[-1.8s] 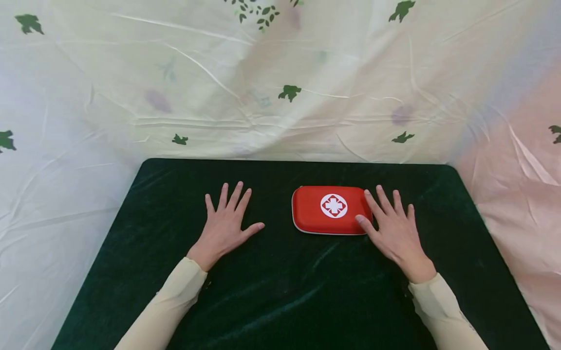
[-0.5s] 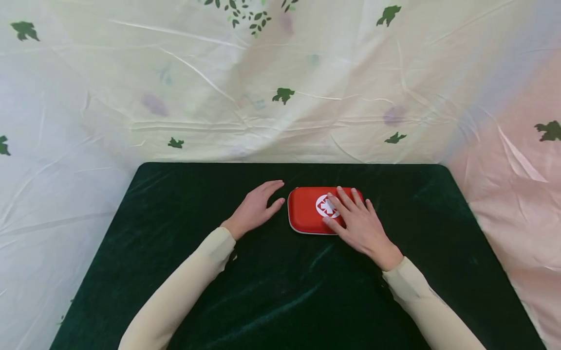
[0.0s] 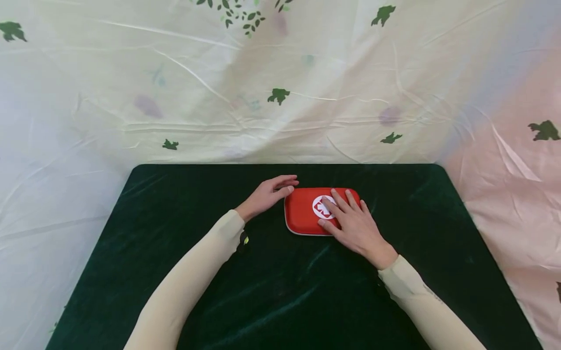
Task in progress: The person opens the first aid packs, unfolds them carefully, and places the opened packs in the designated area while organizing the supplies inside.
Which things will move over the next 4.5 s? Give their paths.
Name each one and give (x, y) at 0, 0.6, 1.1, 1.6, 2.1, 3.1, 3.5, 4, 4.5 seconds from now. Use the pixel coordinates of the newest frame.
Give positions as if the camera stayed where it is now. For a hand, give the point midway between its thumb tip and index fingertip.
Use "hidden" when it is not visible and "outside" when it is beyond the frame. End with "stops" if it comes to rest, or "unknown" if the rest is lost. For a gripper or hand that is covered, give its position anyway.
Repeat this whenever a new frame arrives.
left hand: (295, 183) (302, 183) (293, 185) (291, 190) (289, 189) (282, 194) (280, 199) (280, 201) (279, 206)

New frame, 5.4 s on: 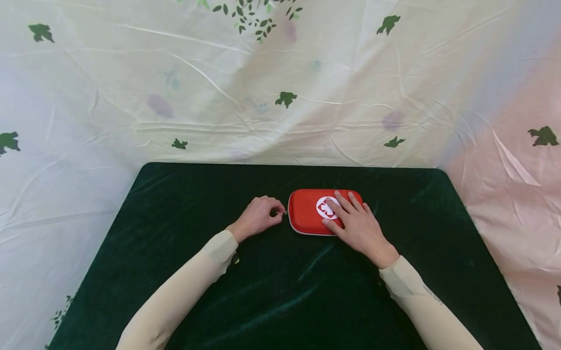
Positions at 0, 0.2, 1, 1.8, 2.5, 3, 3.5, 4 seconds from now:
left hand: (284, 214) (284, 216) (285, 221) (286, 228) (289, 234) (293, 239) (297, 242) (304, 243)

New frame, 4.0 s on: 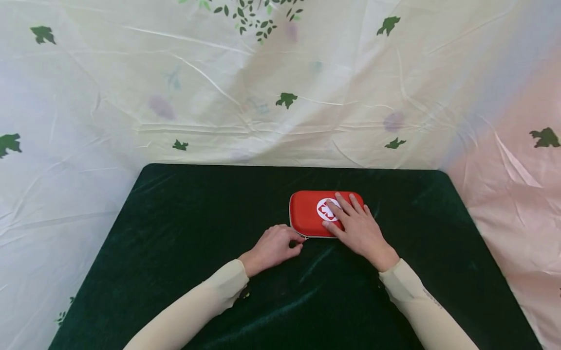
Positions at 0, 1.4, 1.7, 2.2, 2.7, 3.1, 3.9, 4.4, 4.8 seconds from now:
red first aid zip case: (328, 214) (320, 214) (318, 215) (319, 219) (317, 221) stops
left hand: (305, 244) (284, 220) (282, 215) (285, 209) (286, 205) (285, 204) (284, 205) (284, 210) (285, 216)
right hand: (327, 214) (339, 221) (337, 227) (338, 240) (335, 246) (333, 235) (318, 220) unknown

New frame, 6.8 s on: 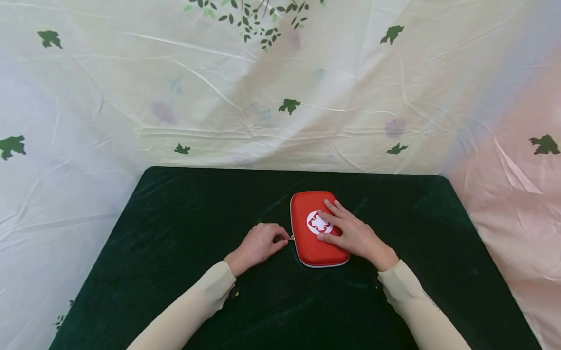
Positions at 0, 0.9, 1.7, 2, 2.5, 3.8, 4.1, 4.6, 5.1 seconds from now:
left hand: (290, 241) (291, 247) (292, 254) (293, 256) (295, 262) (298, 267) (298, 267) (296, 267) (289, 261)

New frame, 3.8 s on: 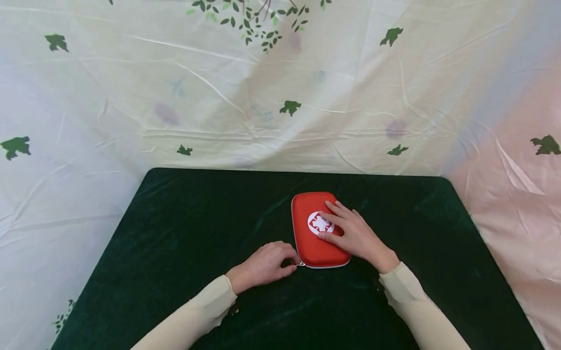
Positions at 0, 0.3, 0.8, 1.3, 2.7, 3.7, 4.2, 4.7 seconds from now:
left hand: (299, 267) (299, 267) (297, 267) (289, 261) (282, 221) (286, 208) (286, 207) (281, 208)
right hand: (321, 224) (321, 208) (318, 198) (326, 199) (350, 219) (354, 232) (352, 229) (331, 232)

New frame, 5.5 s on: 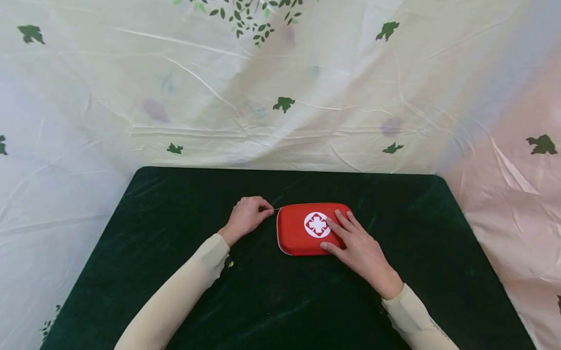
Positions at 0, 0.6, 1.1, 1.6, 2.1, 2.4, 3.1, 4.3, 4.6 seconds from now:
left hand: (274, 211) (270, 214) (268, 220) (268, 224) (270, 224) (272, 224) (272, 234) (275, 252) (278, 257)

